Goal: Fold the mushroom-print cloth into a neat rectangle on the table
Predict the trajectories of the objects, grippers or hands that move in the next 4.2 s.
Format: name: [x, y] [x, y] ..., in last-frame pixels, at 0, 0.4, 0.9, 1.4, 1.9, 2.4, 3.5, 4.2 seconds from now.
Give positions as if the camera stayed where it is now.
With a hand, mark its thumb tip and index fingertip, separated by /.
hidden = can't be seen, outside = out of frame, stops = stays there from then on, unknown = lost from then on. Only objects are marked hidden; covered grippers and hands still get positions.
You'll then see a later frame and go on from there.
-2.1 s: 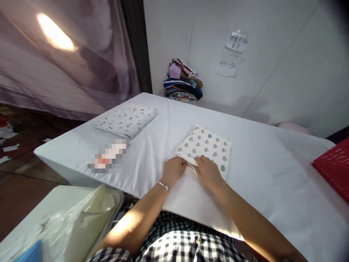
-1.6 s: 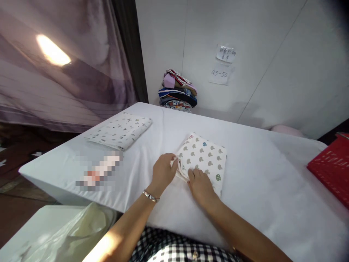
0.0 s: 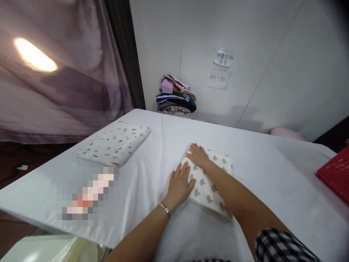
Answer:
white mushroom-print folded cloth: [207, 178] [206, 177] [207, 178] [217, 176] [219, 174] [218, 174] [217, 172] [216, 175]
left hand: [193, 181]/[191, 168] [192, 180]/[190, 168] [195, 186]/[191, 172] [200, 172]/[197, 163] [197, 160]/[193, 152] [186, 159]/[185, 162] [193, 164]/[188, 169] [196, 169]/[191, 174]
right hand: [187, 154]/[189, 147] [200, 178]/[200, 167] [224, 185]/[229, 170] [207, 195]/[206, 180] [204, 215]/[201, 195] [205, 215]/[201, 195] [209, 214]/[201, 198] unknown

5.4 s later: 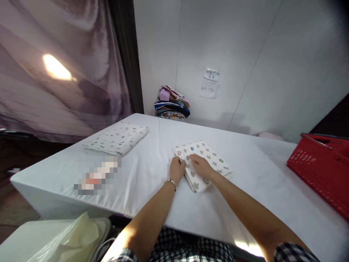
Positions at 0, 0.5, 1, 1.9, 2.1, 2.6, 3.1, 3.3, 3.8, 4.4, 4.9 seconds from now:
left hand: [183, 161]/[181, 163] [182, 162]/[181, 162] [182, 161]/[181, 160] [182, 162]/[180, 162] [182, 162]/[181, 162] [187, 164]/[185, 165] [185, 161]/[184, 158] [191, 155]/[190, 148] [190, 152]/[187, 146] [188, 166]/[183, 165] [197, 163]/[193, 155]
right hand: [194, 161]/[187, 157] [178, 154]/[176, 149] [179, 157]/[177, 154] [215, 164]/[214, 160] [219, 162]/[223, 158] [218, 156]/[218, 153] [187, 182]/[188, 167] [187, 181]/[189, 167] [188, 180]/[188, 166] [209, 166]/[207, 172] [203, 163]/[205, 156]

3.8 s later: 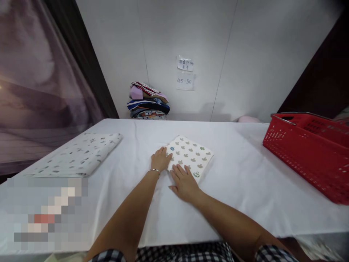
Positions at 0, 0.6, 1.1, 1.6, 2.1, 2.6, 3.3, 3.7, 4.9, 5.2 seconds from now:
white mushroom-print folded cloth: [187, 156] [185, 168] stops
left hand: [170, 154]/[167, 148] [168, 172]/[163, 171] [179, 165]/[175, 157] unknown
right hand: [170, 187]/[170, 171] [190, 167]/[189, 173] [186, 163]/[188, 154] [188, 155]/[191, 148] [189, 154]/[193, 148] [193, 163]/[193, 156] [196, 180]/[195, 171] [189, 188]/[186, 176] [178, 190]/[170, 183] [171, 190]/[166, 181]

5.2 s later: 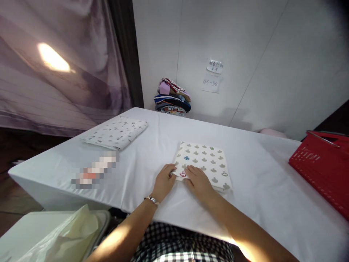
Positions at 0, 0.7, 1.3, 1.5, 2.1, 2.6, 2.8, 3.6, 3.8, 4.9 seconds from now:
white mushroom-print folded cloth: [202, 164] [202, 164] [202, 164] [202, 164] [201, 163] [202, 163] [202, 164] [206, 157] [207, 156] [204, 155]
left hand: [172, 176]/[177, 170] [173, 177]/[180, 172] [175, 178]/[180, 175] [177, 178]/[180, 175] [189, 170]/[189, 161] [183, 163]/[180, 156] [181, 162]/[178, 156] [180, 152]/[180, 145] [181, 147]/[180, 140] [180, 144]/[182, 141]
right hand: [187, 179]/[183, 171] [185, 184]/[179, 176] [193, 189]/[185, 181] [198, 185]/[191, 177] [207, 188]/[203, 177] [224, 175]/[225, 168] [222, 173]/[225, 163] [194, 172]/[192, 162] stops

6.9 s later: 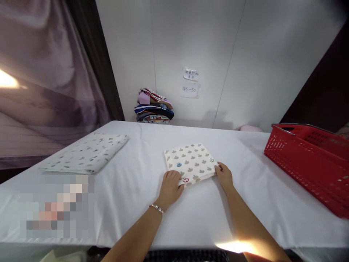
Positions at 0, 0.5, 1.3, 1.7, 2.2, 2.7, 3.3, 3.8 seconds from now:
left hand: [180, 184]/[181, 182] [180, 183]/[180, 181] [182, 184]/[183, 180] [186, 183]/[187, 182] [185, 183]/[186, 180] [182, 181]/[185, 181] [191, 177]/[190, 179] [189, 177]/[188, 180]
right hand: [217, 166]/[217, 162] [207, 171]/[202, 166] [209, 178]/[204, 169] [206, 177]/[202, 171] [203, 177]/[198, 172] [201, 177]/[195, 175] [203, 180]/[195, 175] [207, 169]/[204, 167]

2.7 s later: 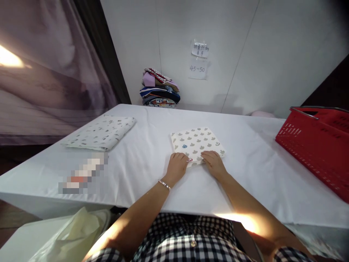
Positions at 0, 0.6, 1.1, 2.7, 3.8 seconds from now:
left hand: [187, 160]/[189, 161] [195, 157]/[194, 160] [193, 158]/[192, 160] [194, 160]/[192, 162] [171, 149]/[173, 150]
right hand: [205, 158]/[200, 156] [207, 161]/[200, 157] [212, 152]/[208, 150] [186, 134]/[187, 130] unknown

